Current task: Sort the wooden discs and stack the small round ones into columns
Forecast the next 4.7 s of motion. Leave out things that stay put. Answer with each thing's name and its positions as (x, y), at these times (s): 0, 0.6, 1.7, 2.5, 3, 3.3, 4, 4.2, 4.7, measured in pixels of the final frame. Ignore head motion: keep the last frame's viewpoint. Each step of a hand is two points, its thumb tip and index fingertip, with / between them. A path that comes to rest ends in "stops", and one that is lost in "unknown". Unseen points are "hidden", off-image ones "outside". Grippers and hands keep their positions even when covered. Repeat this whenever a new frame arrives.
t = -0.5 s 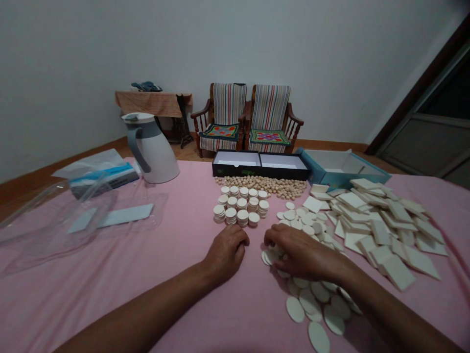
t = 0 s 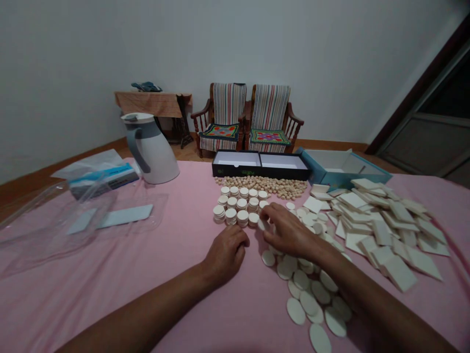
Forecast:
small round wooden disc: (262, 225) (254, 216) hidden hidden hidden hidden hidden hidden hidden
small round wooden disc: hidden (269, 248) (254, 215) stops
small round wooden disc: hidden hidden hidden hidden (281, 244) (275, 230) (265, 224) stops
right hand: (269, 233)/(264, 226) (273, 248)/(266, 244) (257, 219)/(254, 212) (291, 252)/(281, 246) (295, 259)/(286, 254) (279, 234)/(272, 226) (281, 230)/(272, 225) (289, 242)/(278, 234) (287, 235)/(275, 234)

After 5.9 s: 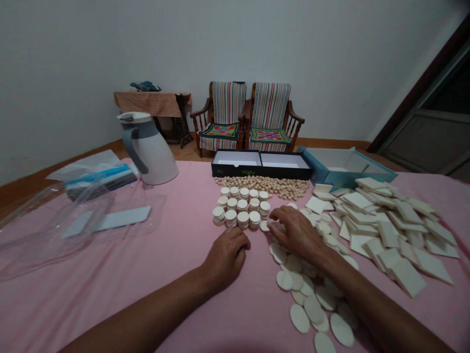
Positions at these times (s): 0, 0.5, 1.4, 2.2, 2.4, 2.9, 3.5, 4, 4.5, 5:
small round wooden disc: hidden (275, 236) (270, 225) (265, 224) (265, 224) (265, 224) (265, 224) (265, 224) hidden hidden
small round wooden disc: hidden hidden hidden hidden hidden (284, 217) (285, 216) (278, 218) (266, 224) (266, 224)
right hand: (273, 226)/(272, 221) (289, 238)/(276, 237) (274, 231)/(269, 224) (267, 230)/(270, 226) (268, 229)/(270, 224) (295, 219)/(286, 214) (294, 220)/(287, 214) (284, 222)/(278, 215) (285, 224)/(277, 218) (290, 231)/(282, 228)

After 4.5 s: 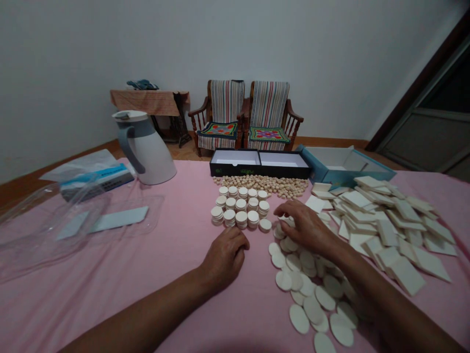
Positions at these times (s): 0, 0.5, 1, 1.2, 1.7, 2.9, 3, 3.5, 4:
small round wooden disc: hidden (281, 227) (266, 222) (266, 223) (266, 223) hidden hidden hidden hidden
small round wooden disc: hidden hidden hidden hidden (280, 226) (265, 221) (265, 221) hidden hidden
small round wooden disc: hidden hidden hidden hidden hidden (277, 231) (277, 230) (265, 220) (266, 220)
right hand: (284, 224)/(276, 218) (289, 231)/(281, 228) (272, 226)/(267, 219) (286, 225)/(279, 219) (288, 230)/(280, 227) (281, 230)/(278, 233) (281, 230)/(279, 231) (271, 223)/(265, 214) (283, 258)/(276, 255)

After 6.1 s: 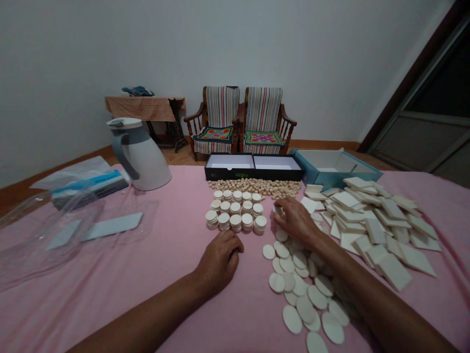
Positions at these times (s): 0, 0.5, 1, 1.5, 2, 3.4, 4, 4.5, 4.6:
small round wooden disc: (278, 209) (265, 202) (265, 203) (265, 203) (265, 203) hidden hidden hidden hidden
small round wooden disc: hidden hidden hidden (278, 212) (276, 210) (267, 200) stops
right hand: (277, 213)/(275, 208) (268, 204)/(265, 200) (293, 216)/(285, 214) (285, 208)/(280, 209) (280, 211)/(276, 210) (271, 203)/(271, 199) (290, 202)/(287, 203) (296, 214)/(292, 213) (295, 214)/(292, 212)

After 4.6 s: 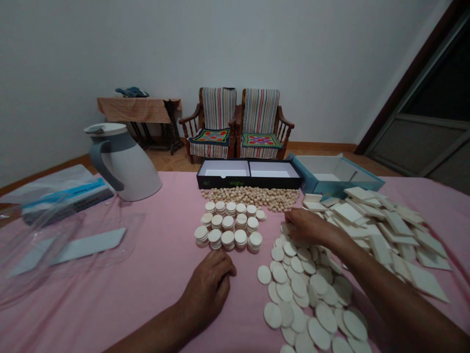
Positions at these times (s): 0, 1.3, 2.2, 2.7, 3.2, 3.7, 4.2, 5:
small round wooden disc: (285, 227) (260, 212) hidden hidden hidden hidden hidden hidden
small round wooden disc: hidden (283, 230) (265, 212) stops
right hand: (294, 228)/(290, 226) (287, 227)/(285, 226) (269, 219)/(268, 212) (269, 218)/(264, 210) (257, 218)/(257, 214) (261, 217)/(258, 213) (270, 217)/(267, 211) (287, 232)/(281, 227)

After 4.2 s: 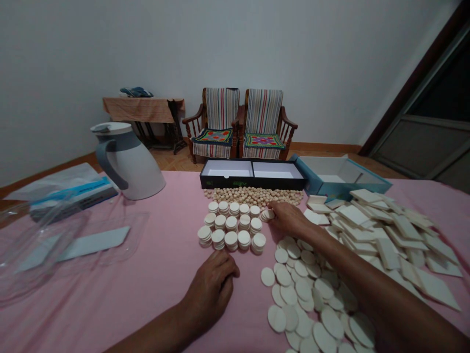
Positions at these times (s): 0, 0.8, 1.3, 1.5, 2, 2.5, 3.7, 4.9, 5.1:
small round wooden disc: hidden hidden (289, 243) (274, 217) (268, 212) (268, 212) hidden hidden hidden
small round wooden disc: hidden hidden hidden hidden hidden hidden hidden (285, 244) (276, 221)
right hand: (273, 218)/(270, 212) (290, 233)/(284, 228) (296, 247)/(290, 242) (281, 223)/(277, 217) (282, 225)/(275, 221) (292, 261)/(275, 257) (281, 222)/(278, 227) (297, 247)/(288, 243) (284, 229)/(277, 222)

